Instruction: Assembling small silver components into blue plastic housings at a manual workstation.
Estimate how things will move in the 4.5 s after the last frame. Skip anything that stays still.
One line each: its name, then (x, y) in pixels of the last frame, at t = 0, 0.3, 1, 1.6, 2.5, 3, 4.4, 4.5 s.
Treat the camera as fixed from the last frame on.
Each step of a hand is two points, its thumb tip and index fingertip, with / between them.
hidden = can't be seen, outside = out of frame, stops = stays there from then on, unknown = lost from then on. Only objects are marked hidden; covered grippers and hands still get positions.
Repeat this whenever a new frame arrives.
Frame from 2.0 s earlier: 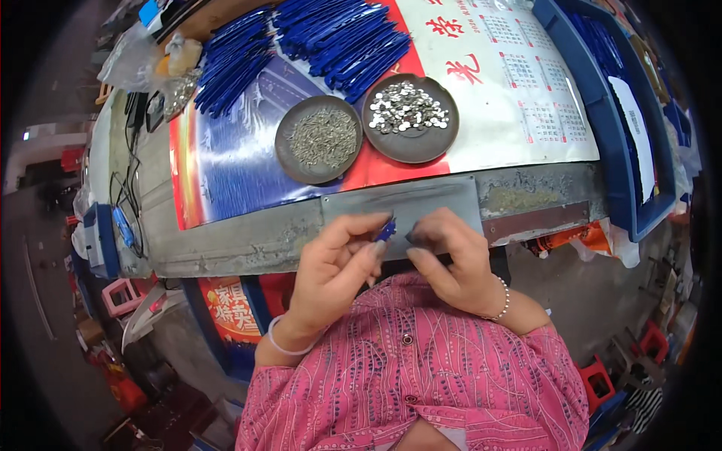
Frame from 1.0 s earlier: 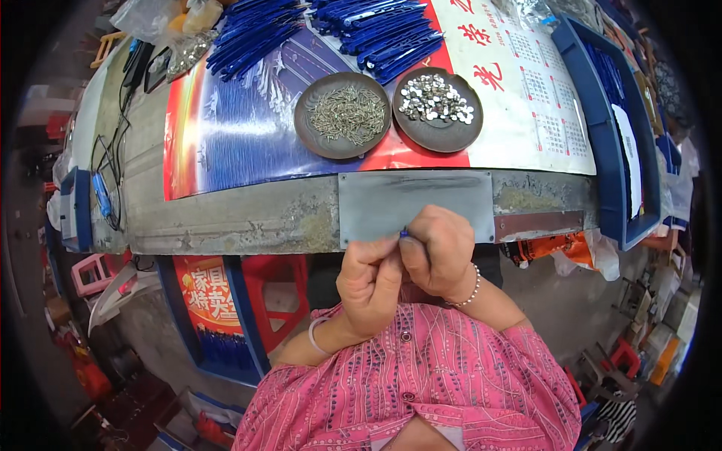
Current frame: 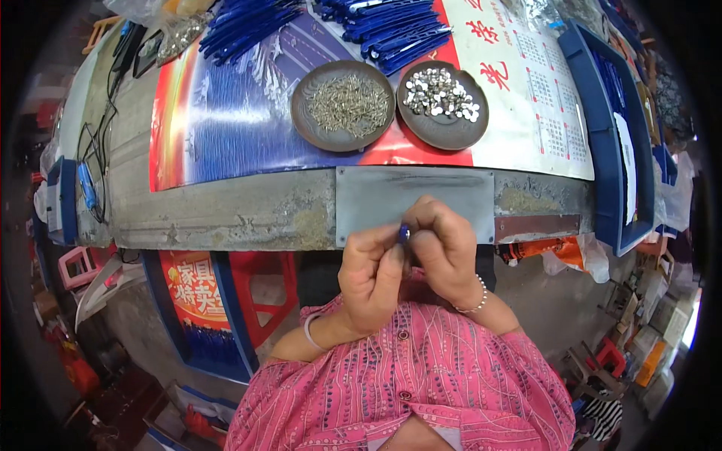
blue plastic housing: (404, 233) (400, 240) (394, 245) (390, 240) (243, 255) hidden hidden hidden
left hand: (396, 254)/(394, 231) (392, 260)/(389, 236) (386, 265)/(381, 248) (380, 258)/(377, 240) (248, 267)/(239, 260) (211, 341)/(208, 340) (250, 107)/(249, 92) (250, 82)/(249, 66)
right hand: (412, 226)/(410, 233) (392, 246)/(406, 238) (399, 243)/(401, 243) (398, 238)/(399, 236) (384, 111)/(378, 92) (389, 84)/(386, 75) (370, 124)/(365, 116) (369, 130)/(365, 122)

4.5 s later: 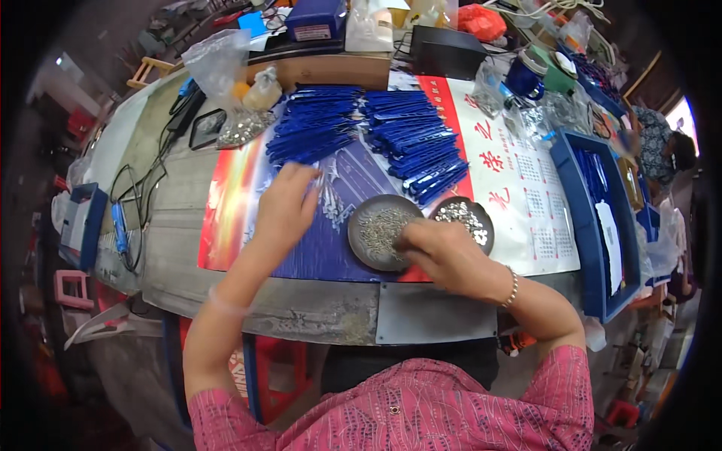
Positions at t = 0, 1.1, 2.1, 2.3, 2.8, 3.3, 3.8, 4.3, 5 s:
blue plastic housing: hidden (424, 340) (411, 340) (410, 343) (412, 328) (408, 340) (421, 328) (433, 317) (426, 315)
left hand: (318, 195)/(320, 181) (400, 344)/(407, 332) (393, 350)/(401, 335) (390, 353)/(398, 336) (420, 385)/(438, 364) outside (441, 330)/(455, 307) (422, 323)/(428, 309) (415, 324)/(420, 309)
right hand: (412, 252)/(409, 245) (430, 316)/(441, 320) (420, 347)/(432, 332) (422, 354)/(432, 341) (429, 339)/(443, 333) (432, 346)/(449, 340) (456, 326)/(467, 321) (471, 262)/(471, 250) (469, 276)/(475, 266)

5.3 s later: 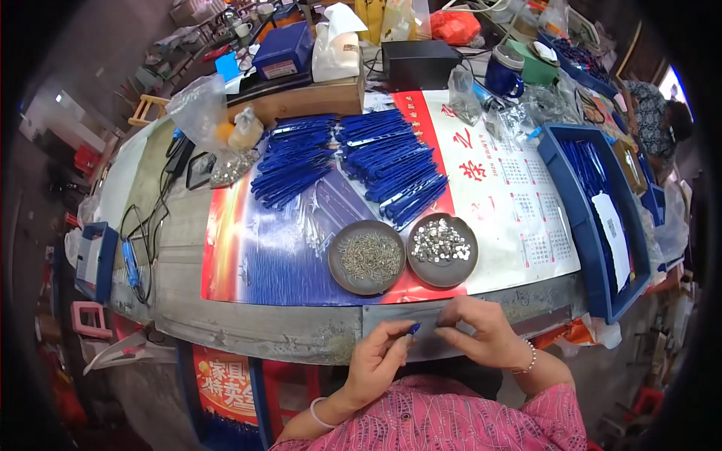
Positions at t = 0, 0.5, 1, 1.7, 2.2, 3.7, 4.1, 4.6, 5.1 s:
blue plastic housing: (414, 328) (418, 319) (424, 334) (415, 337) (425, 338) (417, 347) (428, 358) (415, 329) (429, 304)
left hand: (405, 341)/(410, 326) (411, 335)/(416, 314) (415, 349)/(421, 326) (413, 353)/(410, 341) (420, 358)/(423, 341) (412, 362)/(406, 352) (421, 373)/(418, 363) (405, 338)/(411, 324) (446, 310)/(458, 303)
right hand: (442, 334)/(446, 324) (434, 335)/(444, 328) (420, 349)/(437, 334) (416, 342)/(422, 334) (415, 345)/(429, 343) (416, 363)/(432, 340) (438, 339)/(455, 344) (515, 305)/(508, 315) (502, 320)/(504, 320)

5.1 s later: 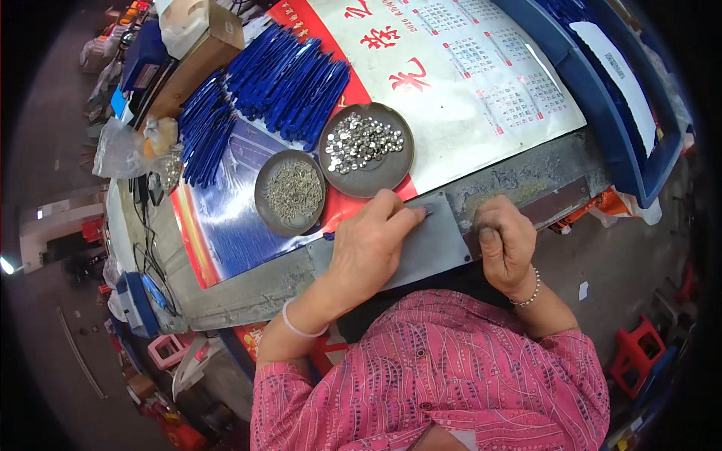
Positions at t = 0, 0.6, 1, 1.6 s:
blue plastic housing: (378, 224) (354, 230) (338, 272) (363, 292)
left hand: (404, 225)/(416, 213) (379, 225)/(391, 211) (333, 283)/(334, 265) (358, 303)/(361, 287)
right hand: (475, 227)/(483, 224) (460, 225)/(470, 216) (404, 224)/(395, 216) (404, 244)/(402, 233)

